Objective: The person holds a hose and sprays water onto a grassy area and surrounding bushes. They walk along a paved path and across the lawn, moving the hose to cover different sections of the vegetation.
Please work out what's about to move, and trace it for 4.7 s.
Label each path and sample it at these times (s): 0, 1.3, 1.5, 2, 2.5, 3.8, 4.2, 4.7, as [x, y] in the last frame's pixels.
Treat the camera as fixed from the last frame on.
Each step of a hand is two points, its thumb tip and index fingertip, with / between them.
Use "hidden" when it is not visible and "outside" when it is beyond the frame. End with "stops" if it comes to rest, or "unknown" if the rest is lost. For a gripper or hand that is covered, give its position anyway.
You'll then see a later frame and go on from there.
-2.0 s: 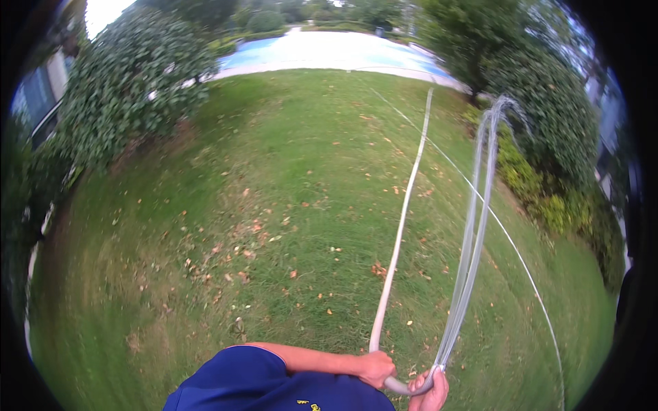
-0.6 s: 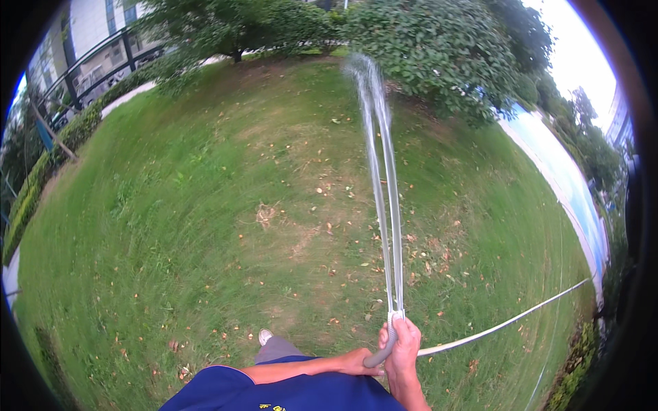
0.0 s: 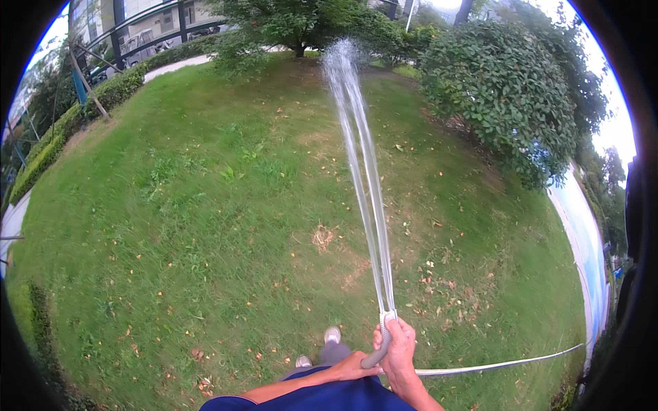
white garden hose: [378, 354] [244, 150] [229, 134] [194, 115] [191, 97] [197, 111] [191, 100] [189, 98]
left hand: [379, 370]/[369, 370] [252, 170]/[249, 179] [233, 153]/[231, 162] [201, 128]/[199, 134] [192, 108]/[191, 113] [200, 88]/[205, 94] [200, 89]/[199, 93] [194, 83]/[193, 87]
right hand: [390, 317]/[382, 325] [246, 117]/[243, 123] [230, 106]/[227, 112] [196, 95]/[194, 98] [196, 80]/[194, 83] [204, 86]/[200, 90] [200, 93]/[202, 98] [183, 108]/[186, 113]

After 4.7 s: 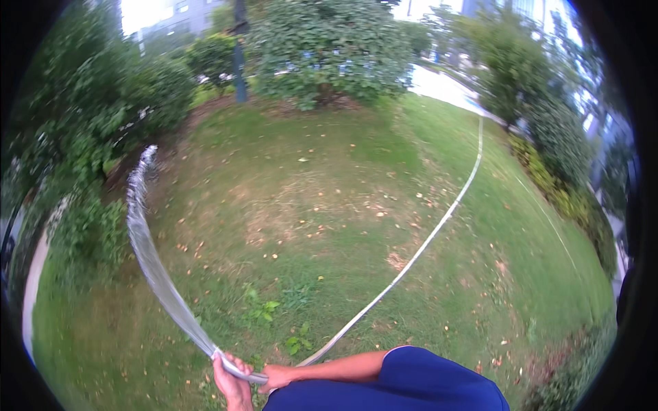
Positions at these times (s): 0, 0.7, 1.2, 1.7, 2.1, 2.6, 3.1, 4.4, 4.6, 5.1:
white garden hose: [247, 376] [279, 364] [274, 368] [270, 374] [277, 367] [278, 343] [279, 292] [277, 268] stops
left hand: [214, 357]/[229, 360] [267, 333]/[277, 341] [254, 341]/[266, 347] [240, 352]/[254, 355] [242, 350]/[257, 351] [245, 325]/[259, 326] [250, 270]/[263, 272] [249, 250]/[260, 251] stops
right hand: [261, 391]/[271, 385] [280, 383]/[288, 379] [281, 385]/[289, 381] [280, 388]/[287, 383] [286, 380]/[292, 372] [287, 356]/[293, 351] [285, 308]/[291, 306] [284, 285]/[288, 284] [284, 287]/[286, 287] [285, 291]/[290, 291]

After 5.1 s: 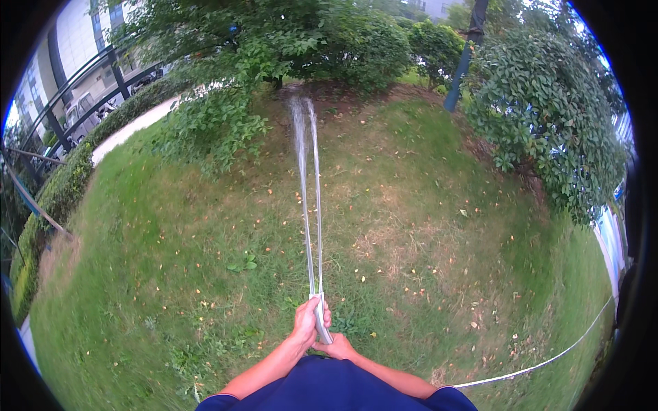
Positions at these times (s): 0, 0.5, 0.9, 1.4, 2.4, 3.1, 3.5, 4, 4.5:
white garden hose: [322, 330] [327, 332] [328, 331] [327, 331] [332, 328] [367, 287] [376, 268] [396, 265] [403, 261]
left hand: [316, 296]/[325, 306] [324, 297]/[332, 307] [325, 297]/[332, 306] [326, 297]/[334, 307] [319, 295]/[330, 304] [348, 254]/[361, 262] [361, 235]/[373, 242] [386, 251]/[396, 256] [400, 257]/[406, 261]
right hand: [312, 345]/[318, 345] [315, 345]/[322, 347] [316, 345]/[324, 347] [315, 345]/[322, 347] [327, 343]/[332, 340] [360, 302]/[366, 302] [372, 282]/[378, 282] [398, 261]/[385, 269] [404, 255]/[400, 265]

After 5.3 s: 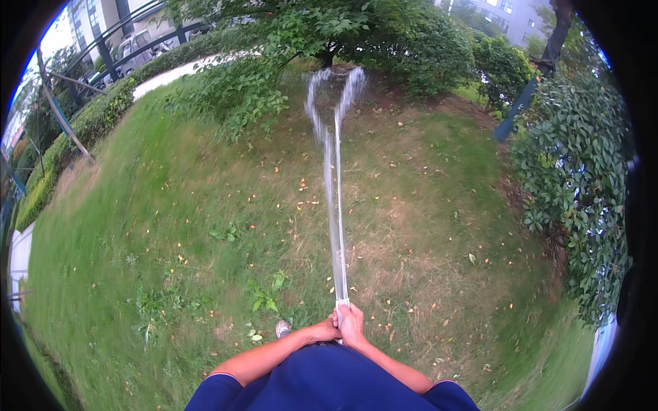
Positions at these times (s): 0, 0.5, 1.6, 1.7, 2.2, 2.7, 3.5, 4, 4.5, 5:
white garden hose: [338, 316] [332, 319] [329, 319] [329, 319] [331, 320] [332, 321] [331, 320] [328, 323] [323, 314] [317, 310]
left hand: [346, 336]/[346, 329] [340, 339]/[340, 335] [334, 340]/[336, 335] [334, 340]/[335, 336] [335, 339]/[334, 338] [336, 340]/[335, 336] [336, 337]/[337, 336] [330, 310]/[339, 321] [323, 292]/[331, 308] [326, 286]/[333, 303]
right hand: [342, 304]/[336, 310] [335, 306]/[330, 314] [331, 307]/[326, 313] [331, 307]/[326, 313] [333, 306]/[328, 314] [334, 306]/[329, 314] [333, 307]/[328, 313] [338, 303]/[328, 308] [330, 317]/[325, 306] [301, 332]/[309, 333]

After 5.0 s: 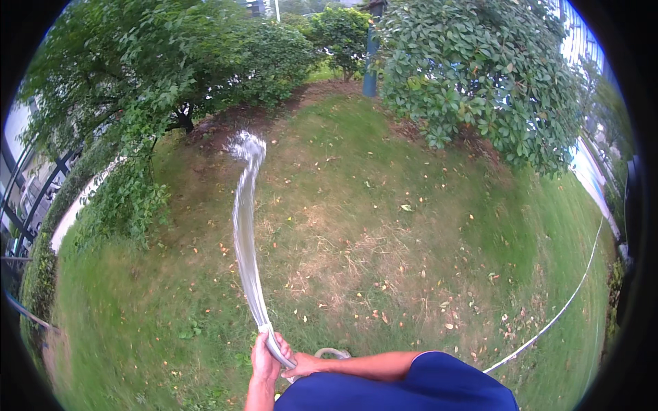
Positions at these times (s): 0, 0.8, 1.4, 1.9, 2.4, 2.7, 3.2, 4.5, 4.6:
white garden hose: [277, 352] [280, 360] [288, 359] [298, 356] [299, 355] [303, 355] [315, 396] [340, 397] [340, 396]
left hand: [263, 331]/[278, 341] [264, 334]/[276, 341] [275, 331]/[287, 338] [296, 326]/[304, 336] [294, 327]/[303, 335] [306, 327]/[313, 337] [337, 376]/[334, 387] [369, 387]/[362, 395] [369, 386]/[362, 394]
right hand: [282, 376]/[292, 371] [288, 381]/[300, 377] [289, 379]/[303, 376] [294, 378]/[298, 372] [296, 376]/[307, 374] [294, 374]/[305, 374] [294, 401]/[302, 399] [310, 402]/[316, 404] [311, 401]/[316, 403]

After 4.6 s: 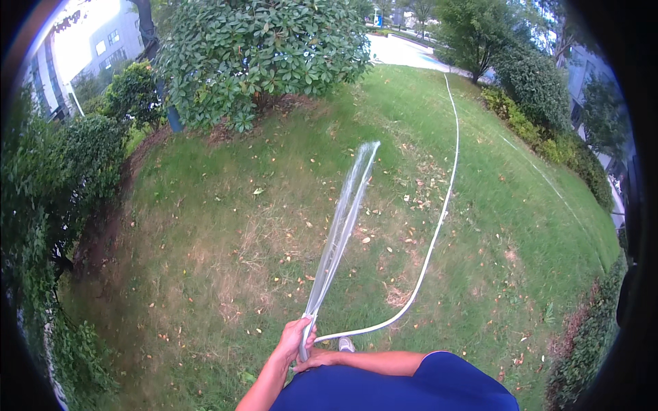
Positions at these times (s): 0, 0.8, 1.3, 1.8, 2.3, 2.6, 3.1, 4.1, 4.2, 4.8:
white garden hose: [304, 345] [296, 350] [295, 350] [298, 349] [444, 225] [452, 209] [455, 203] [468, 175] [471, 174] [476, 177]
left hand: [308, 318]/[313, 328] [282, 322]/[292, 329] [279, 331]/[291, 337] [283, 342]/[293, 345] [288, 342]/[300, 347] [272, 335]/[285, 338] [267, 335]/[279, 338] [307, 342]/[310, 333] [309, 342]/[312, 334] [317, 328]/[314, 316]
right hand: [295, 369]/[304, 369] [296, 371]/[309, 370] [299, 372]/[305, 368] [291, 363]/[297, 354] [294, 357]/[293, 345] [289, 354]/[288, 346] [285, 356]/[282, 344] [299, 312]/[295, 317] [294, 312]/[291, 319] [294, 320]/[293, 330]

